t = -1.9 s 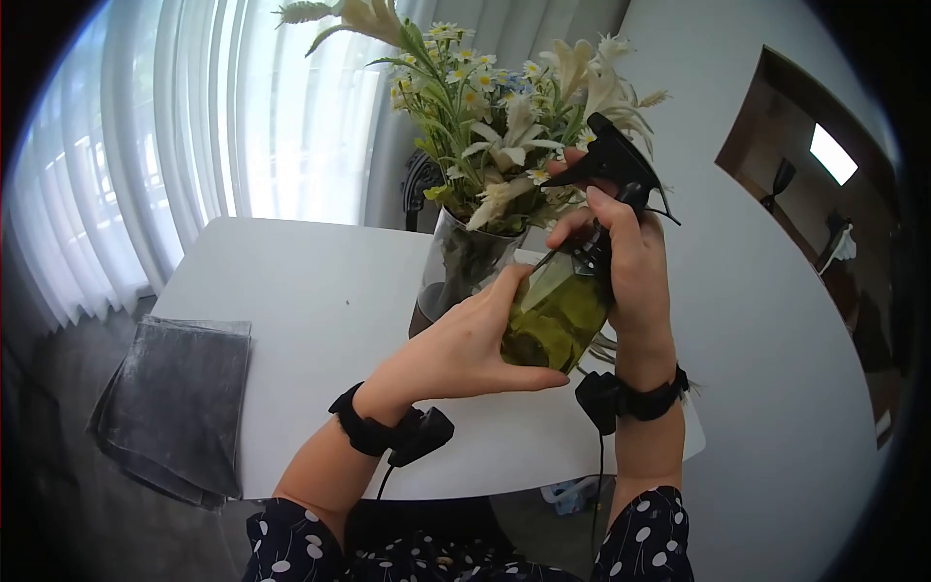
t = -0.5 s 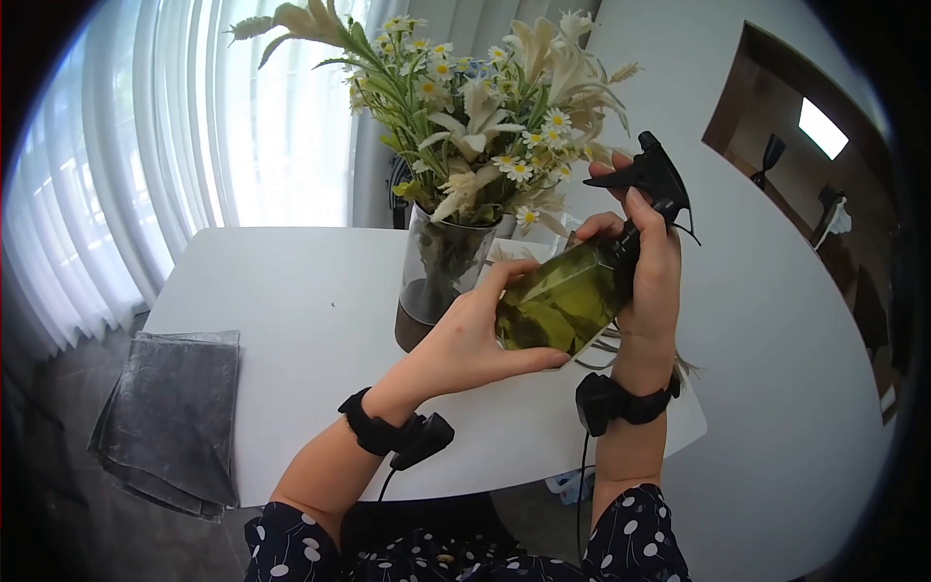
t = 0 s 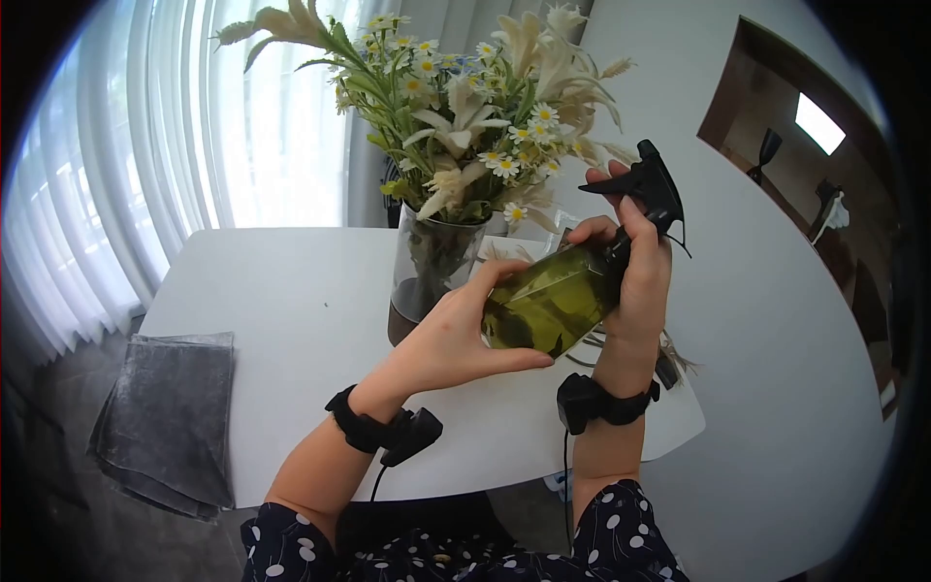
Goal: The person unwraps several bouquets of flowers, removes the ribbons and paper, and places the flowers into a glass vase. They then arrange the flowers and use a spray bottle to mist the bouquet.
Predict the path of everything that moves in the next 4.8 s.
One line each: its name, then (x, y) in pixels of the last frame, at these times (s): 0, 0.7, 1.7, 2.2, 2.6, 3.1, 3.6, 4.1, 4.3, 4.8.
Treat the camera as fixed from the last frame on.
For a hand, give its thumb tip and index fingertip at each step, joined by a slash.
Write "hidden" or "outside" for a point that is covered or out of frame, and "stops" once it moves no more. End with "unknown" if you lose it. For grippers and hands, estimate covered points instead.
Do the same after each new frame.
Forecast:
green spray bottle with black trigger: (573, 288) (574, 309) (553, 305) (539, 308) (512, 309) (525, 308) (535, 317) (546, 321) (554, 319) (542, 318)
glass vase with brown base: (432, 274) (437, 283) (450, 270) (450, 270) (450, 270) (450, 270) (443, 279) (467, 268) (494, 254) (494, 254)
bouquet of lilies and daisies: (463, 113) (456, 122) (465, 112) (465, 112) (465, 112) (465, 112) (458, 112) (471, 115) (482, 111) (482, 111)
left hand: (542, 362)/(524, 270) (453, 267)/(414, 212) (534, 321)/(499, 238) (535, 372)/(513, 291) (508, 379)/(505, 264) (488, 314)/(461, 251) (459, 263)/(436, 201) (480, 254)/(415, 204) (457, 227)/(396, 194) (498, 396)/(503, 289)
right hand: (632, 204)/(614, 171) (620, 247)/(612, 194) (574, 245)/(554, 195) (564, 244)/(552, 195) (514, 254)/(508, 213) (548, 245)/(534, 196) (557, 252)/(538, 203) (559, 259)/(547, 206) (580, 261)/(570, 204) (588, 271)/(578, 208)

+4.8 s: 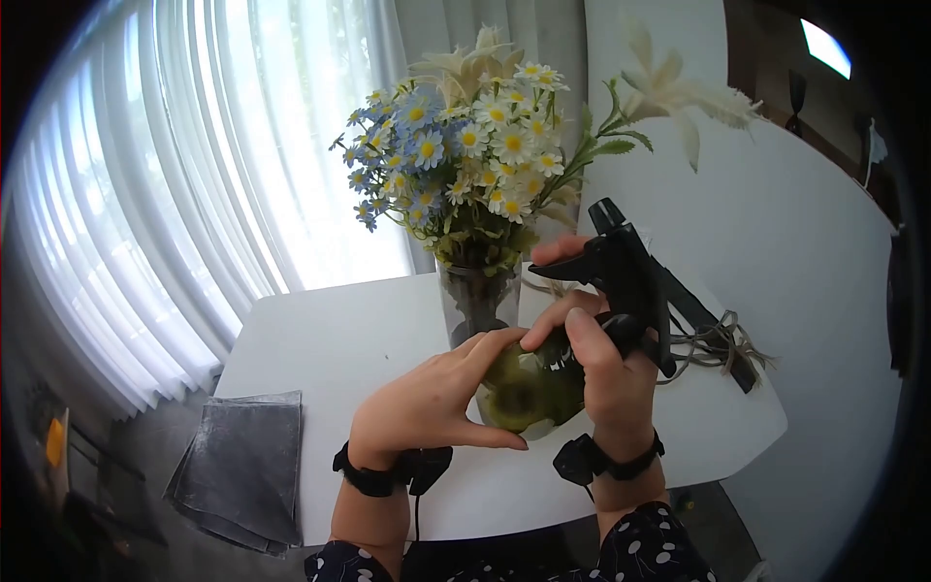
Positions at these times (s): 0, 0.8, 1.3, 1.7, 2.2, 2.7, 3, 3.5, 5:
green spray bottle with black trigger: (553, 370) (515, 377) (507, 377) (503, 377) (506, 379) (540, 367) (549, 364) (530, 364) (469, 280)
left hand: (523, 448)/(523, 336) (507, 438)/(507, 327) (498, 438)/(503, 330) (480, 379)/(467, 314) (494, 319)/(456, 264) (509, 309)/(425, 264) (397, 286)/(361, 266) (517, 430)/(505, 335) (467, 410)/(486, 311)
right hand: (583, 319)/(571, 241) (505, 324)/(506, 260) (483, 329)/(483, 275) (489, 319)/(488, 268) (500, 326)/(495, 265) (543, 307)/(543, 240) (570, 304)/(573, 227) (548, 305)/(538, 247) (368, 94)/(394, 121)

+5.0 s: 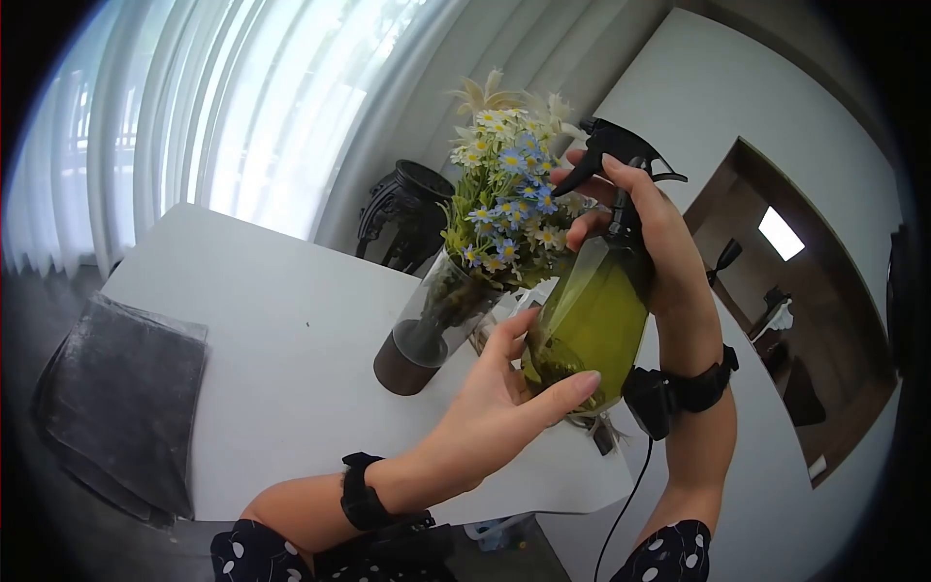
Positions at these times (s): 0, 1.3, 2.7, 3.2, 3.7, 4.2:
green spray bottle with black trigger: (596, 298) (650, 354) (612, 386) (620, 344) (616, 344) (617, 366)
left hand: (594, 377)/(545, 320) (552, 348)/(550, 335) (524, 336)/(499, 273) (601, 441)/(573, 340) (586, 440)/(567, 336) (595, 441)/(574, 357)
right hand: (616, 161)/(574, 166) (712, 250)/(674, 230) (699, 271)/(648, 236) (668, 212)/(613, 208) (652, 210)/(596, 216) (658, 254)/(612, 250)

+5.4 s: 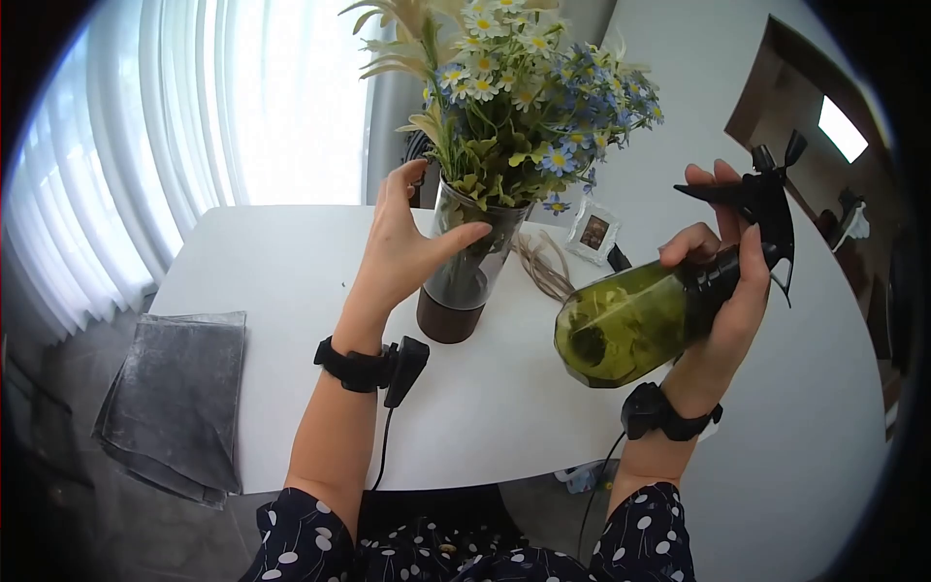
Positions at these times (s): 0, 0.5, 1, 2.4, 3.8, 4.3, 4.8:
green spray bottle with black trigger: (647, 313) (604, 314) (606, 318) (615, 265) (600, 325) (591, 323) (612, 281)
left hand: (485, 235)/(430, 173) (494, 253)/(441, 183) (504, 243)/(419, 189) (590, 354)/(584, 266) (512, 284)/(493, 254) (491, 265)/(441, 191) (502, 257)/(434, 197)
right hand: (751, 224)/(715, 170) (701, 251)/(673, 199) (698, 257)/(672, 204) (653, 104)/(592, 100) (656, 222)/(624, 198) (662, 230)/(631, 198) (656, 218)/(651, 211)

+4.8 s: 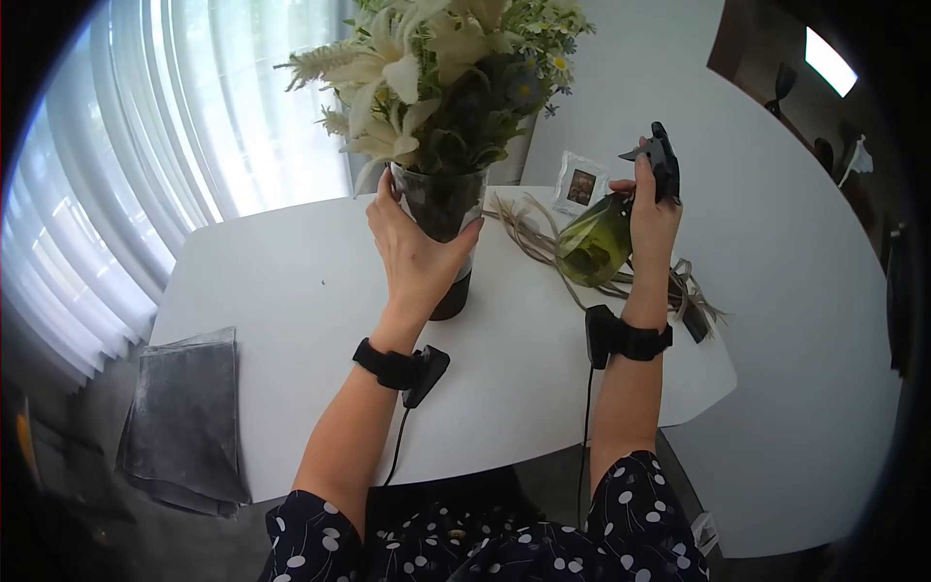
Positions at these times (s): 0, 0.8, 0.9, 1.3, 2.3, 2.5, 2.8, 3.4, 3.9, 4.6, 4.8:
glass vase with brown base: (442, 240) (442, 240) (439, 240) (439, 239) (427, 227) (433, 230) (431, 230) (423, 217) (418, 215) (405, 209) (404, 208)
bouquet of lilies and daisies: (448, 70) (439, 78) (434, 79) (443, 60) (425, 52) (434, 57) (431, 55) (428, 55) (416, 79) (393, 87) (401, 70)
left hand: (474, 226)/(390, 176) (470, 227)/(385, 176) (468, 225)/(384, 177) (469, 221)/(380, 178) (446, 232)/(371, 192) (436, 242)/(374, 195) (434, 254)/(389, 209) (431, 240)/(385, 203) (429, 261)/(385, 223) (413, 254)/(375, 218) (412, 254)/(375, 214)
right hand: (641, 159)/(636, 152) (611, 172)/(618, 174) (610, 175)/(623, 173) (571, 204)/(588, 186) (480, 155)/(441, 156) (479, 177)/(454, 169) (442, 223)/(468, 184) (438, 224)/(458, 180) (434, 244)/(455, 209) (422, 261)/(444, 215) (421, 263)/(443, 219)

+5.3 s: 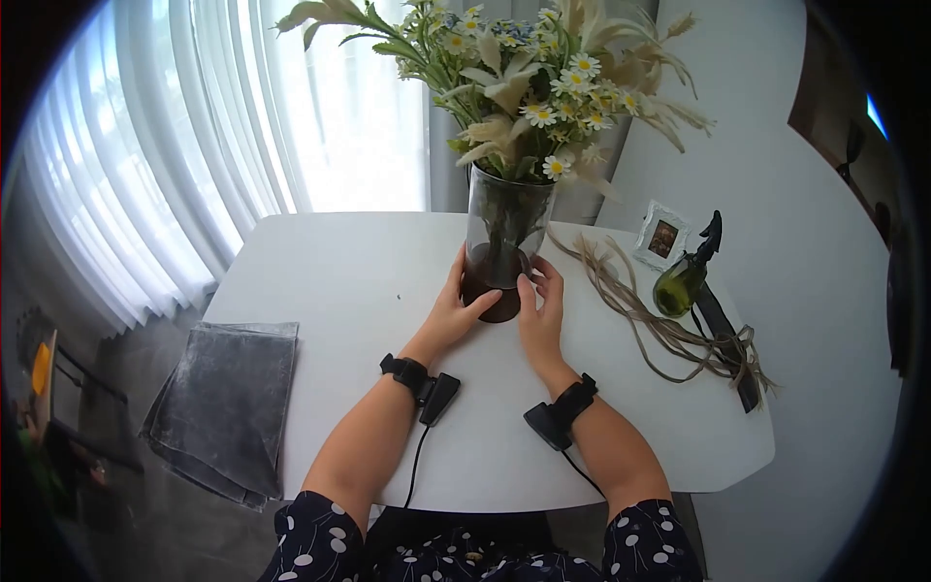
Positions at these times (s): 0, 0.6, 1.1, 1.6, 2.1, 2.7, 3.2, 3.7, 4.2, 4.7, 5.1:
bouquet of lilies and daisies: (524, 84) (532, 84) (524, 80) (524, 80) (524, 80) (522, 87) (525, 84) (525, 81) (529, 64) (539, 6) (546, 13)
left hand: (497, 294)/(466, 243) (501, 295)/(470, 248) (459, 278)/(455, 271) (463, 285)/(462, 277) (444, 268)/(436, 257) (539, 187)/(498, 150) (546, 185)/(506, 146) (539, 184)/(525, 154) (543, 162)/(525, 127) (573, 64)/(555, 36) unknown
right hand: (519, 280)/(536, 259) (539, 273)/(543, 259) (538, 278)/(536, 272) (535, 280)/(529, 275) (543, 271)/(541, 264) (544, 271)/(543, 254) (547, 247)/(560, 223) (542, 188)/(543, 168) (548, 169)/(544, 146) (580, 55)/(570, 64) unknown

